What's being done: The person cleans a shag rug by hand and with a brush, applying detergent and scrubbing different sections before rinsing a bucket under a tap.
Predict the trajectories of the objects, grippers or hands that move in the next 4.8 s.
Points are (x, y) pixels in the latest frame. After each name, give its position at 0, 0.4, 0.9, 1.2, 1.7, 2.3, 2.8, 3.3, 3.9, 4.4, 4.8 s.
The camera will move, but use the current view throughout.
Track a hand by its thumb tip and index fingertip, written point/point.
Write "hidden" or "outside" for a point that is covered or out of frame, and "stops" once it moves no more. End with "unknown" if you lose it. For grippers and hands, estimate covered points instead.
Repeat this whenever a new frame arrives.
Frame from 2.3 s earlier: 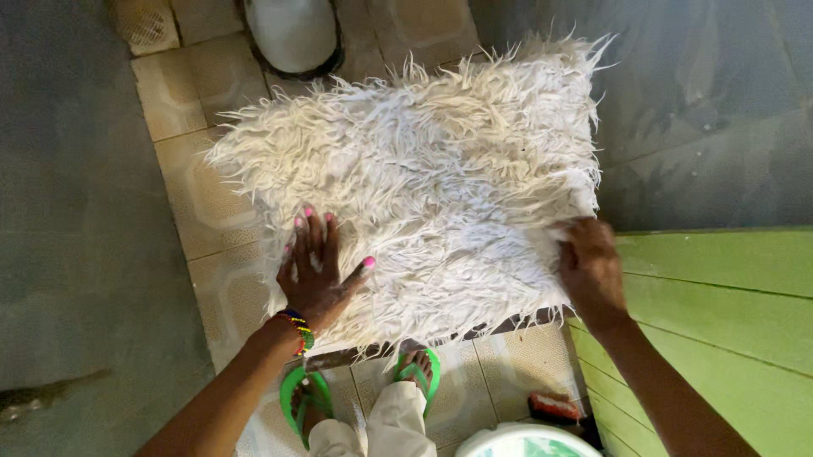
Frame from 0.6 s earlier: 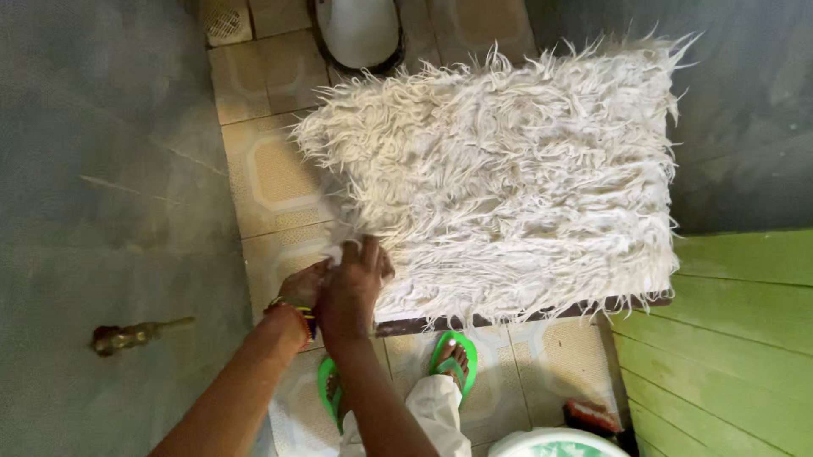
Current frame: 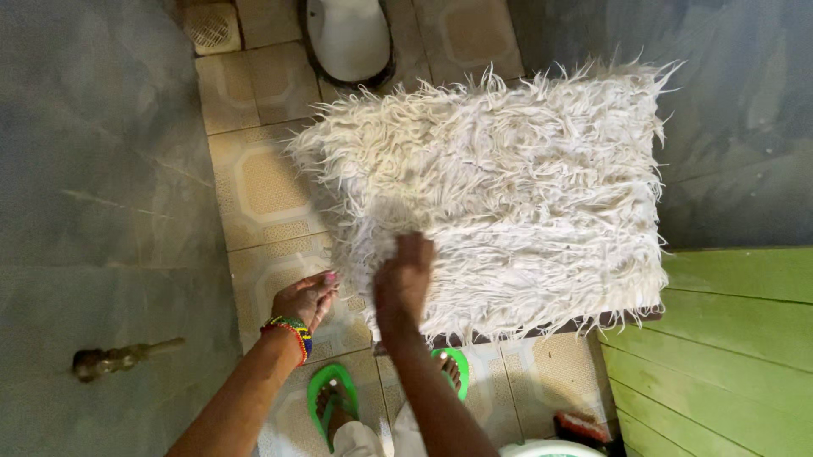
white shag rug: (495, 209) (508, 211) (497, 221) (507, 227) (497, 222) (489, 216) (492, 229) (494, 213) (476, 215) (451, 207) (445, 205)
left hand: (330, 279)/(331, 275) (311, 291)/(313, 285) (293, 261)/(305, 264) (279, 260)/(313, 259) (227, 312)/(197, 307) (297, 220)/(272, 209) (367, 243)/(348, 206) (352, 254)/(338, 202) (334, 260)/(319, 214) (334, 258)/(304, 216) (342, 255)/(300, 221)
right hand: (405, 261)/(407, 242) (640, 227)/(631, 208) (446, 268)/(424, 238) (591, 243)/(593, 242) (536, 255)/(530, 236) (459, 265)/(462, 260) (376, 318)/(371, 279) (417, 287)/(420, 260) (567, 321)/(601, 318) (588, 277)/(570, 272) (475, 302)/(468, 291)

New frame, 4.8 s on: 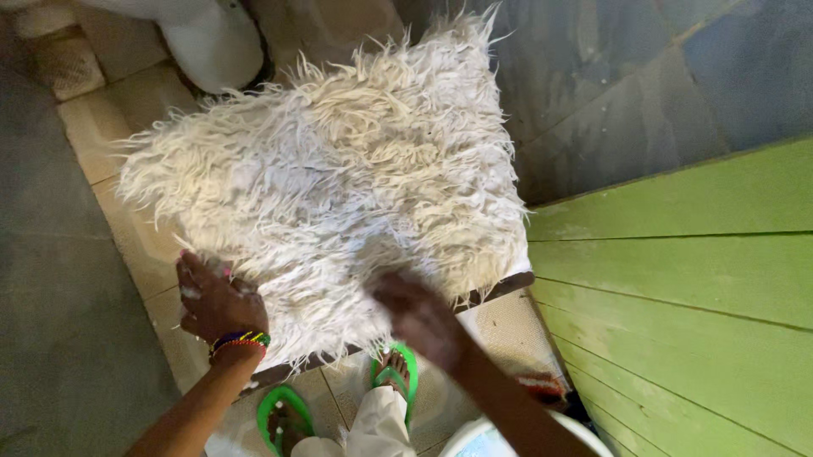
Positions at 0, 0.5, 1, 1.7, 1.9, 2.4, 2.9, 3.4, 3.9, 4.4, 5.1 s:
white shag rug: (349, 197) (296, 265) (328, 253) (345, 239) (341, 228) (358, 278) (382, 250) (386, 250) (369, 253) (354, 242) (353, 243)
left hand: (242, 275)/(176, 248) (359, 288)/(344, 258) (353, 281)/(364, 271) (262, 219)/(265, 209) (287, 261)/(291, 245) (462, 328)/(385, 274) (410, 301)/(375, 264) (343, 308)/(364, 257) (328, 291)/(330, 270) (326, 294)/(326, 272) (324, 298)/(322, 283)
right hand: (398, 301)/(390, 290) (478, 229)/(468, 248) (448, 249)/(472, 229) (430, 237)/(435, 226) (475, 137)/(476, 144) (465, 307)/(470, 305) (571, 254)/(559, 268) (461, 342)/(479, 297) (481, 300)/(465, 277) (453, 301)/(451, 273) (429, 302)/(416, 284)

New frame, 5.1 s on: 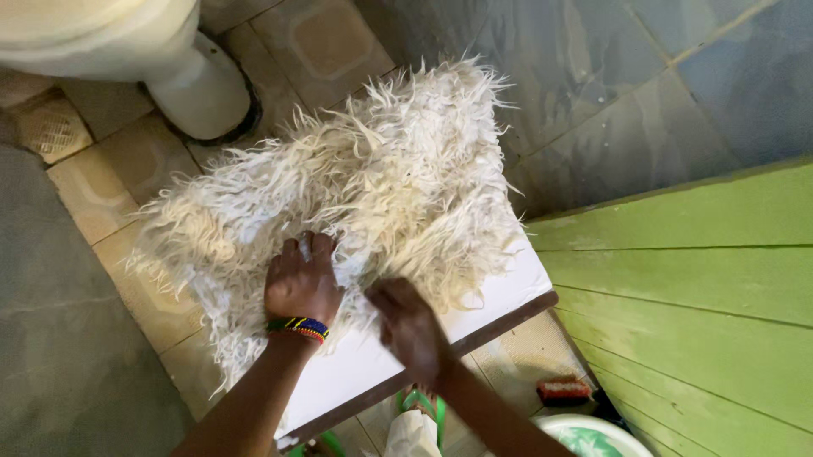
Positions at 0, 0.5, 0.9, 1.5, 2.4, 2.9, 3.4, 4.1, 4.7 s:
left hand: (323, 264)/(320, 249) (323, 253)/(321, 238) (332, 243)/(326, 235) (336, 247)/(334, 233) (339, 254)/(331, 236) (333, 251)/(324, 238) (327, 250)/(324, 234) (329, 237)/(322, 233) (326, 237)/(322, 229)
right hand: (426, 268)/(412, 249) (379, 281)/(363, 270) (394, 280)/(379, 257) (378, 341)/(367, 302) (500, 227)/(498, 196) (496, 203)/(507, 170) (462, 224)/(466, 185) (462, 198)/(476, 160) (441, 270)/(443, 246)

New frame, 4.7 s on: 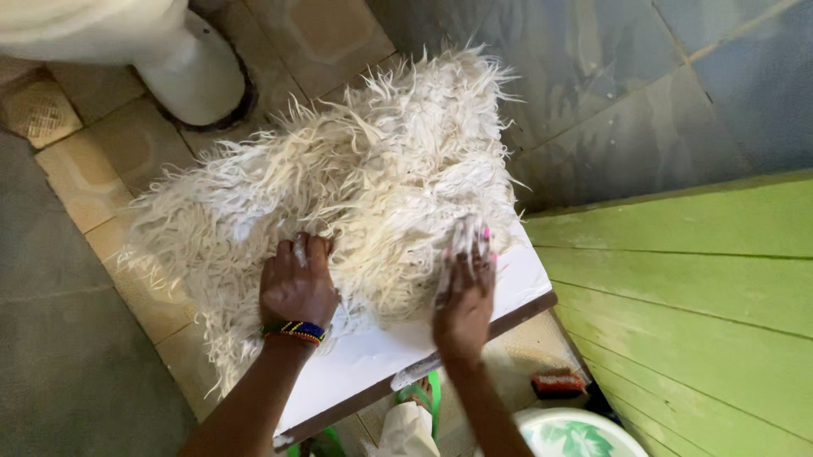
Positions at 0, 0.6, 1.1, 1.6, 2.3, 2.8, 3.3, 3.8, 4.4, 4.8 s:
white shag rug: (343, 209) (347, 204) (351, 199) (345, 206) (348, 205) (359, 204) (377, 191) (381, 190) (396, 171) (406, 190)
left hand: (321, 253)/(317, 245) (331, 244)/(325, 237) (334, 244)/(326, 236) (334, 254)/(326, 243) (335, 249)/(327, 241) (338, 250)/(329, 242) (340, 270)/(311, 222) (368, 316)/(340, 278) (258, 204)/(250, 213) (232, 251)/(247, 253)
right hand: (437, 278)/(437, 254) (392, 281)/(384, 264) (394, 271)/(382, 248) (407, 246)/(402, 221) (387, 297)/(369, 273) (373, 274)/(388, 244) (461, 212)/(491, 187) (364, 196)/(361, 151) (308, 175)/(287, 126) (351, 298)/(376, 206)

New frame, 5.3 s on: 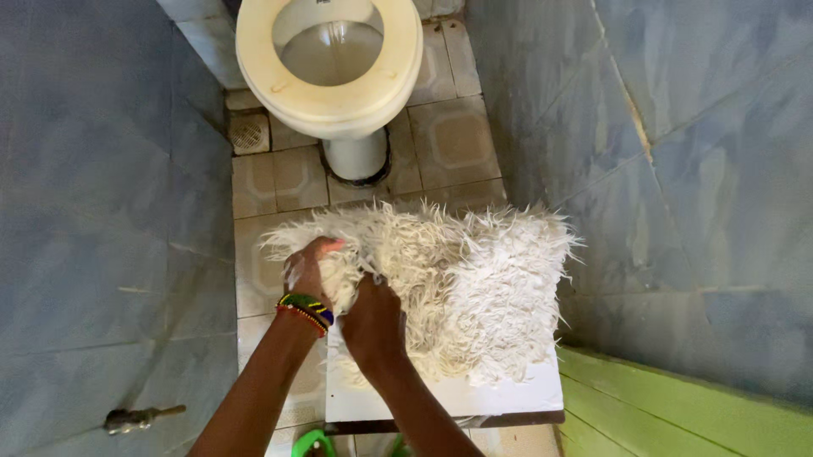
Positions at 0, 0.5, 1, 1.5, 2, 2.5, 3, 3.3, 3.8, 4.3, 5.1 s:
white shag rug: (432, 286) (385, 300) (376, 199) (384, 123) (412, 231) (416, 271) (425, 220) (417, 219) (437, 223) (429, 206) (444, 238)
left hand: (329, 239)/(339, 244) (376, 300)/(378, 291) (360, 183)/(366, 184) (349, 84)/(328, 58) (377, 279)/(395, 251) (380, 357)/(380, 332) (306, 199)/(307, 196) (277, 151)/(277, 147) (265, 234)/(262, 229) (284, 241)/(291, 237) (357, 218)/(331, 187)
right hand: (351, 313)/(364, 286) (357, 265)/(374, 247) (389, 160)/(399, 139) (411, 129)/(418, 104) (490, 247)/(504, 224) (501, 336)/(520, 321) (536, 203)/(555, 188) (529, 189)/(551, 171) (552, 229)/(561, 216) (558, 257)/(552, 254) (523, 255)/(540, 226)

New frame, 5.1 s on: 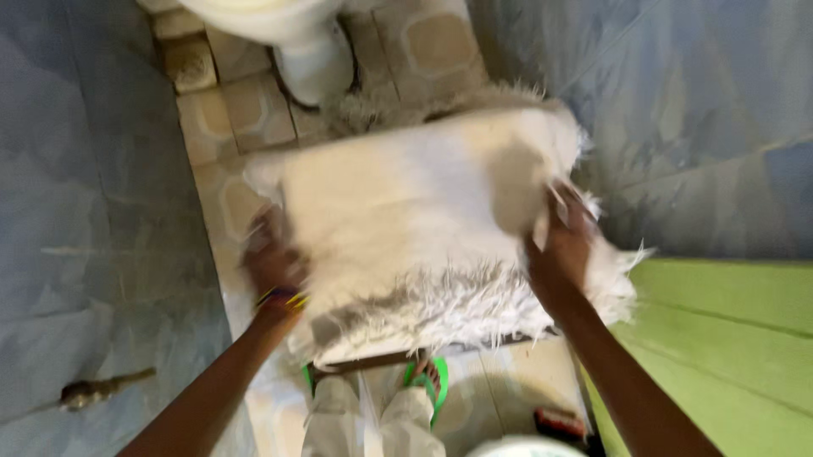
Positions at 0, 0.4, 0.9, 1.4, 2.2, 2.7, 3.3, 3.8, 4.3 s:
white shag rug: (426, 222) (442, 223) (435, 240) (427, 241) (290, 231) (290, 231) (290, 231) (290, 231) (416, 185)
black scrub brush with red bristles: (559, 424) (559, 424) (559, 424) (559, 424) (559, 424) (512, 325) (451, 384) (431, 288) (178, 267)
left hand: (310, 217)/(266, 182) (408, 267)/(393, 216) (397, 370)/(426, 340) (398, 245)/(391, 208) (435, 330)/(440, 316) (400, 335)/(399, 320) (478, 330)/(475, 325) (389, 240)/(374, 213) (334, 217)/(322, 173)
right hand: (531, 224)/(550, 182) (452, 266)/(453, 223) (437, 223)/(475, 200) (494, 274)/(522, 253) (478, 341)/(478, 337) (503, 313)/(517, 302) (453, 365)/(464, 322) (445, 243)/(465, 224) (378, 244)/(369, 196)

